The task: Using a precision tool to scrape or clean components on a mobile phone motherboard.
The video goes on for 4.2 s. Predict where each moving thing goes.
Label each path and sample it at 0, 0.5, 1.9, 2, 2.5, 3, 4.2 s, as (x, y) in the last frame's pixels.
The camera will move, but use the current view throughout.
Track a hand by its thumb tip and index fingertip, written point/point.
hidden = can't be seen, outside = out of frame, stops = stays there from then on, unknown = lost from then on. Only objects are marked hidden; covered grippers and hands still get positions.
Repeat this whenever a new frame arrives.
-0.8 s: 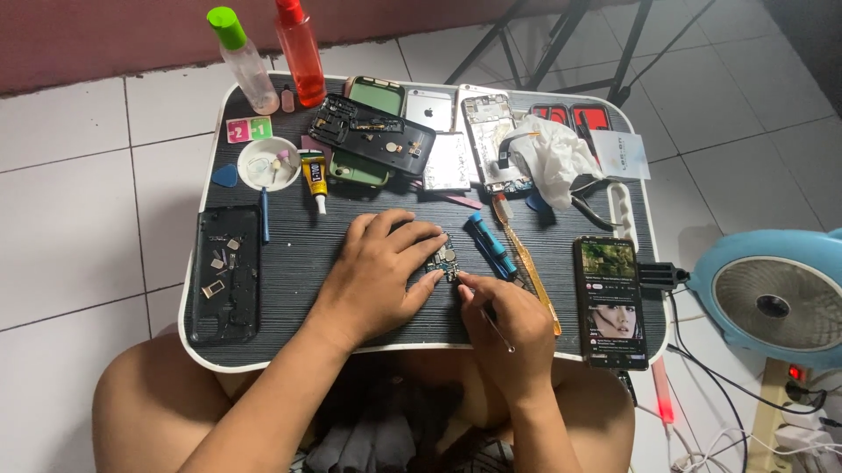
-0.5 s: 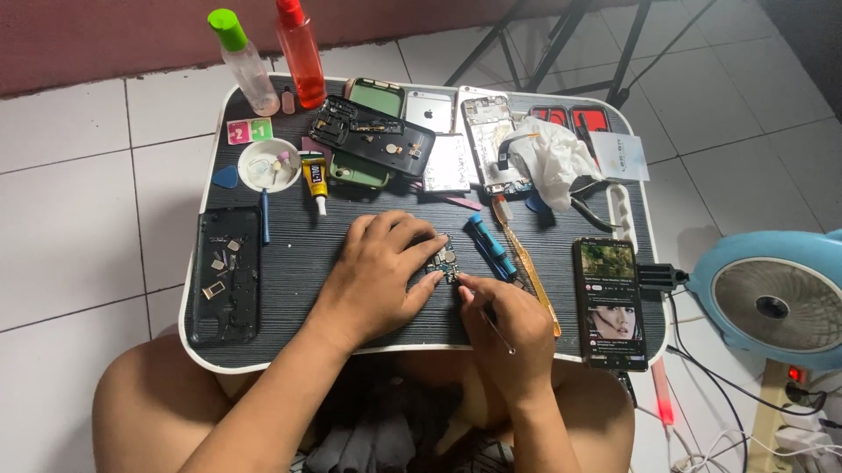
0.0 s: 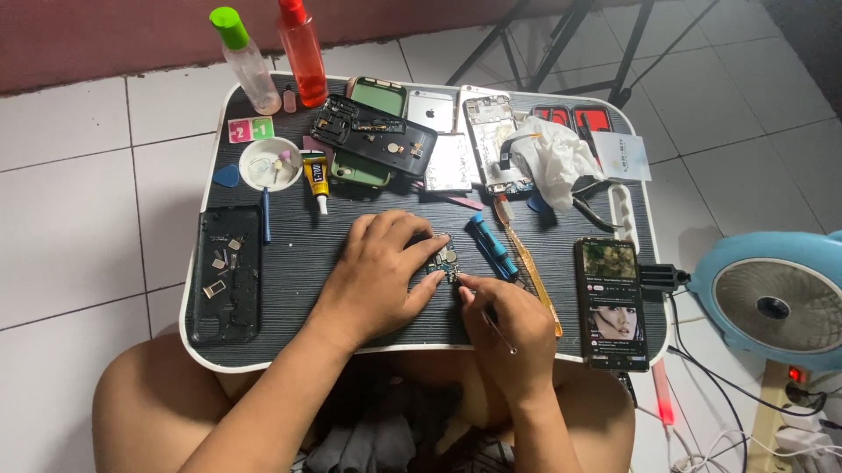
right hand: (464, 292)/(469, 296) (466, 289)/(469, 297) (464, 288)/(465, 281) (463, 290)/(463, 276) (462, 286)/(468, 288) (461, 287)/(463, 277) (472, 292)/(481, 310)

